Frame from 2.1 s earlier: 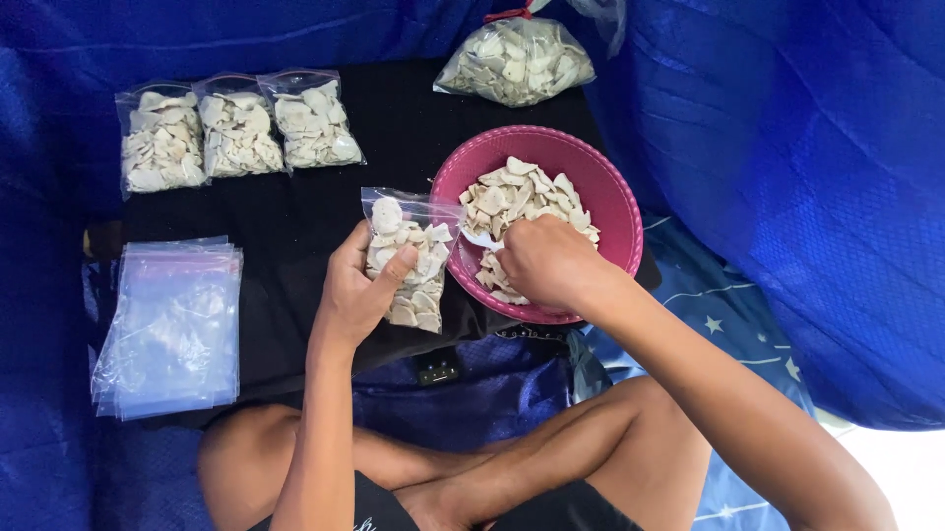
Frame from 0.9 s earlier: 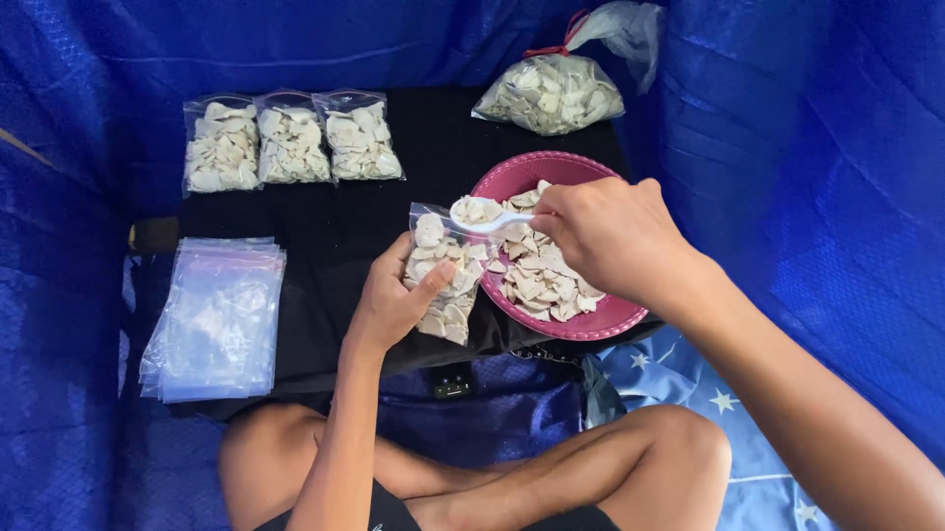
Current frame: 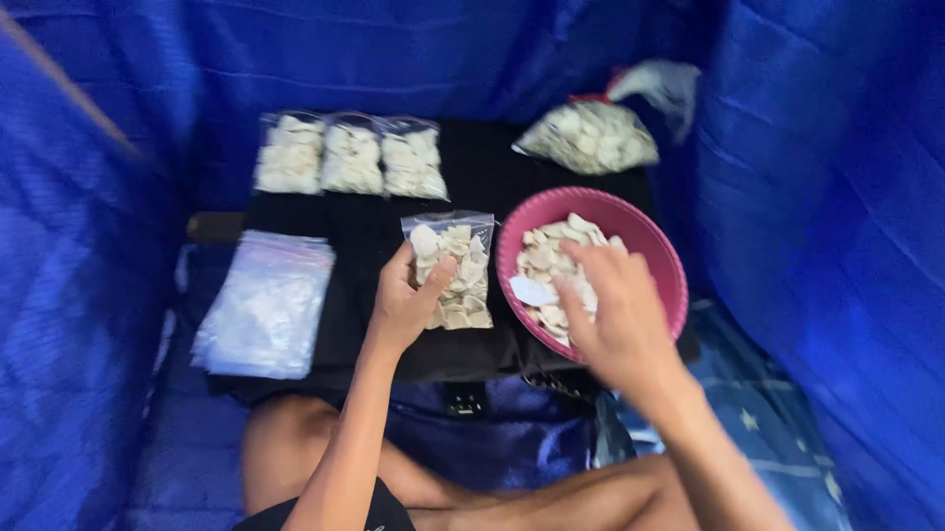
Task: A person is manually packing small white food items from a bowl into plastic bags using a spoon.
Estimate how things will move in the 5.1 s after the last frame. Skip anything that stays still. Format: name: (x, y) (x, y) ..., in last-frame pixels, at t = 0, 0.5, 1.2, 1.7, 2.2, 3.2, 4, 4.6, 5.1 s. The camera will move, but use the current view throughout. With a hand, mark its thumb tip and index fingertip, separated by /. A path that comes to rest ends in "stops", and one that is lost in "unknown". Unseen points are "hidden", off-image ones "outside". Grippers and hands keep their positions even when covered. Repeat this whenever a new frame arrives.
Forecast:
small clear zip bag of white chips: (453, 271) (415, 274) (434, 294) (427, 300) (429, 280) (408, 340) (454, 307) (452, 312) (452, 315)
white plastic spoon: (543, 295) (613, 320) (613, 320) (613, 320) (613, 320) (613, 320) (546, 287) (642, 220) (654, 294)
left hand: (456, 264)/(452, 248) (419, 278)/(402, 246) (403, 288)/(382, 293) (448, 277)/(420, 287) (402, 266)/(375, 218) (423, 305)/(426, 300) (454, 271)/(462, 279) (454, 274)/(465, 278) (453, 280)/(466, 277)
right hand: (559, 288)/(561, 246) (468, 330)/(494, 261) (417, 323)/(420, 300) (411, 326)/(418, 306) (432, 304)/(427, 283) (444, 289)/(427, 308) (596, 309)/(587, 298) (694, 237)/(679, 238) (696, 302)/(704, 298)

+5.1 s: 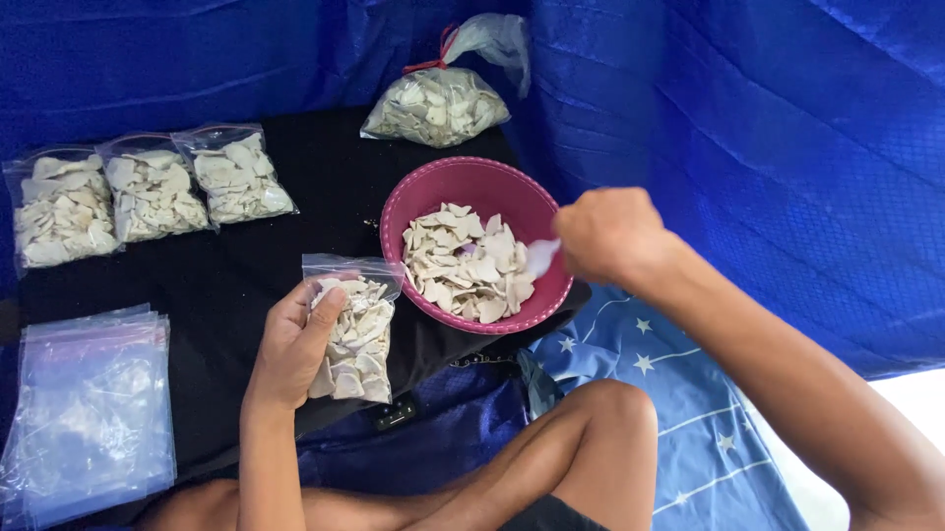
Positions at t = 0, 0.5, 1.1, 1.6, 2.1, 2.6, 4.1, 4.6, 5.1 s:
white plastic spoon: (543, 254) (486, 236) (489, 228) (514, 265) (492, 250) (478, 233) (526, 230) (486, 229) (481, 219)
right hand: (581, 251)/(587, 245) (524, 239)/(533, 251) (498, 224)/(494, 229) (543, 269)/(532, 270) (517, 245)/(515, 259) (493, 255)/(494, 261) (566, 225)/(564, 238) (524, 232)/(514, 237) (514, 226)/(503, 233)

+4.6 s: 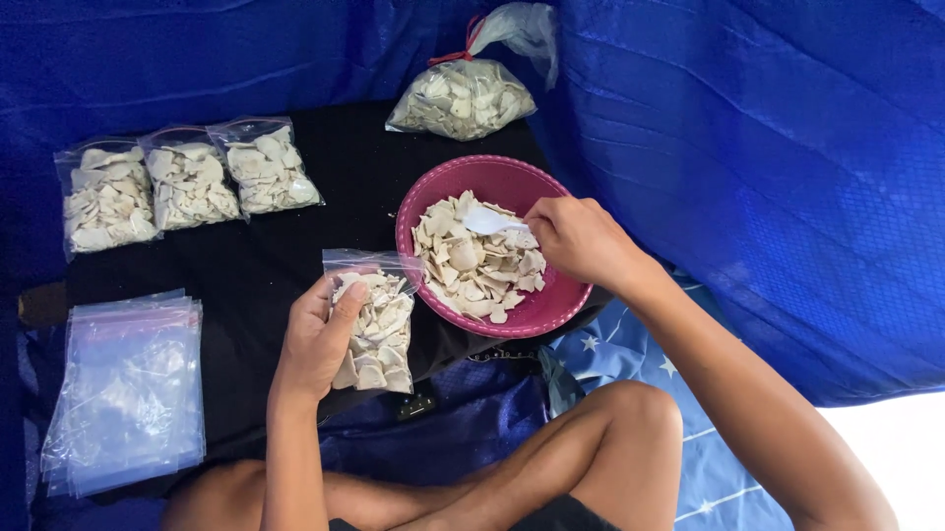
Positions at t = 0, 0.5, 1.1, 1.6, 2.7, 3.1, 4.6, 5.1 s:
white plastic spoon: (499, 223) (494, 212) (418, 250) (404, 249) (531, 189) (478, 230) (489, 233) (491, 261)
left hand: (364, 288)/(378, 278) (367, 286)/(380, 289) (388, 304)/(383, 286) (390, 306)/(381, 286) (376, 295)/(377, 296) stops
right hand: (538, 226)/(529, 232) (528, 220)/(517, 227) (468, 239)/(461, 246) (449, 231)/(443, 238) (568, 195)/(567, 196) (495, 241)/(489, 244) (525, 220)/(521, 224) (511, 250)/(504, 263)

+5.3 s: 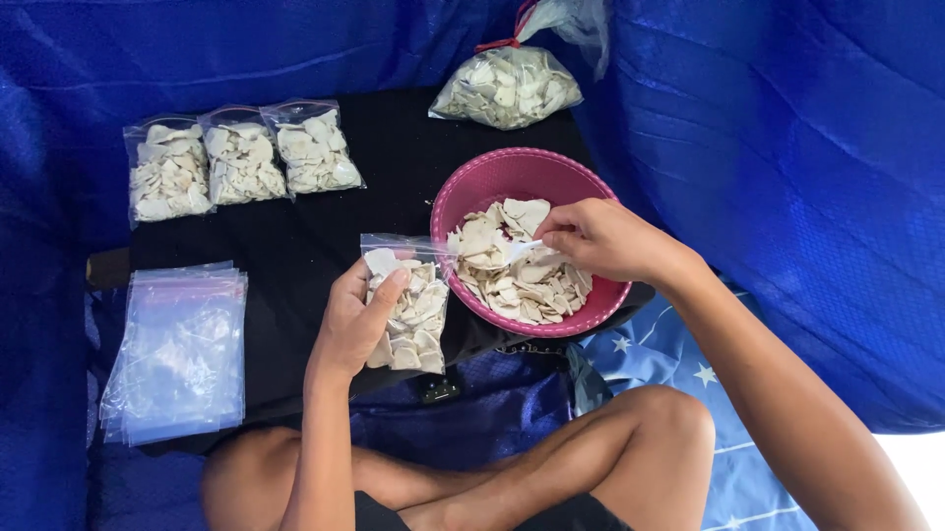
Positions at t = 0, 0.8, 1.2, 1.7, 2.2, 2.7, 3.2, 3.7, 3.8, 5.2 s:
small clear zip bag of white chips: (406, 304) (405, 303) (405, 304) (404, 304) (405, 304) (408, 304) (410, 304) (405, 304) (405, 304) (350, 254)
white plastic spoon: (526, 246) (545, 224) (547, 205) (536, 209) (535, 210) (491, 214) (470, 228) (483, 200) (496, 194) (560, 223)
left hand: (407, 277)/(414, 273) (409, 277)/(415, 273) (408, 277)/(415, 277) (408, 277)/(415, 274) (410, 278)/(416, 276) (412, 279)/(413, 287) (414, 279)/(413, 285) (412, 277)/(409, 291) (412, 276)/(408, 291) (324, 238)/(335, 211)
right hand: (554, 241)/(545, 252) (588, 219)/(580, 222) (590, 200)/(584, 201) (573, 206)/(566, 210) (575, 211)/(567, 213) (540, 214)/(529, 219) (521, 218)/(518, 219) (531, 199)/(527, 195) (543, 200)/(540, 197) (403, 264)/(367, 228)

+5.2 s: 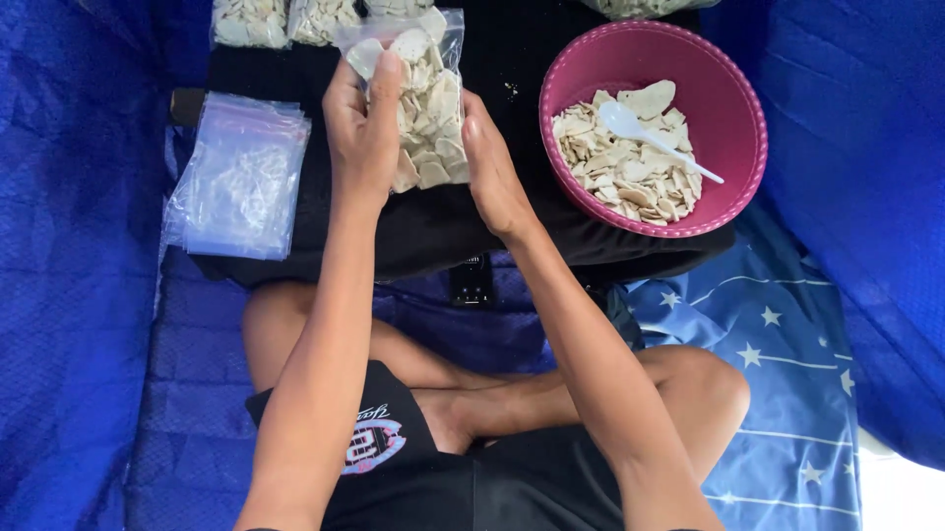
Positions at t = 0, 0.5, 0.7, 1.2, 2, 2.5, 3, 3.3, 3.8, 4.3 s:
small clear zip bag of white chips: (413, 100) (440, 132) (435, 133) (434, 129) (434, 109) (432, 87) (438, 83) (446, 82) (429, 84) (434, 81)
left hand: (391, 64)/(407, 44) (396, 23)/outside (429, 57)/(421, 65) (454, 61)/(447, 73) (427, 113)/(416, 74) (416, 85)/(424, 102) (419, 76)/(423, 62) (412, 47)/outside (411, 31)/(403, 3) (373, 46)/(395, 102)
right hand: (467, 121)/(437, 87) (420, 175)/(431, 150) (416, 176)/(427, 153) (410, 171)/(423, 153) (415, 152)/(425, 135) (415, 121)/(433, 104) (416, 115)/(431, 90) (416, 120)/(436, 88) (422, 128)/(432, 81) (424, 119)/(432, 76)

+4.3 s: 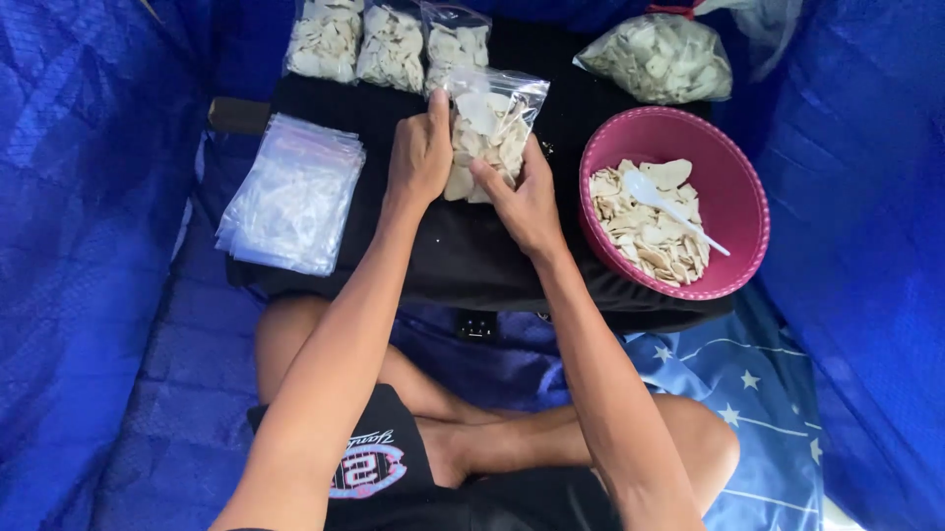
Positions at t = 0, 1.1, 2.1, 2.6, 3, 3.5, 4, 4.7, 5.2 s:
small clear zip bag of white chips: (490, 134) (502, 131) (483, 141) (491, 141) (481, 144) (518, 171) (526, 178) stops
white plastic spoon: (666, 205) (666, 205) (666, 205) (666, 205) (666, 205) (669, 207) (713, 182) (672, 218) (658, 174)
left hand: (441, 97)/(445, 147) (429, 83)/(474, 115) (416, 81)/(465, 118) (461, 109)/(479, 135) (464, 109)/(484, 112) (514, 140)/(524, 125) (522, 149)/(537, 143) (520, 152)/(535, 141) (519, 154)/(529, 141)
right hand: (477, 167)/(489, 129) (494, 157)/(501, 126) (507, 120)/(489, 145) (513, 125)/(497, 155) (543, 185)/(550, 140) (716, 231)/(713, 229) (762, 210)/(753, 203) (722, 231)/(707, 244) (710, 192)/(701, 191)

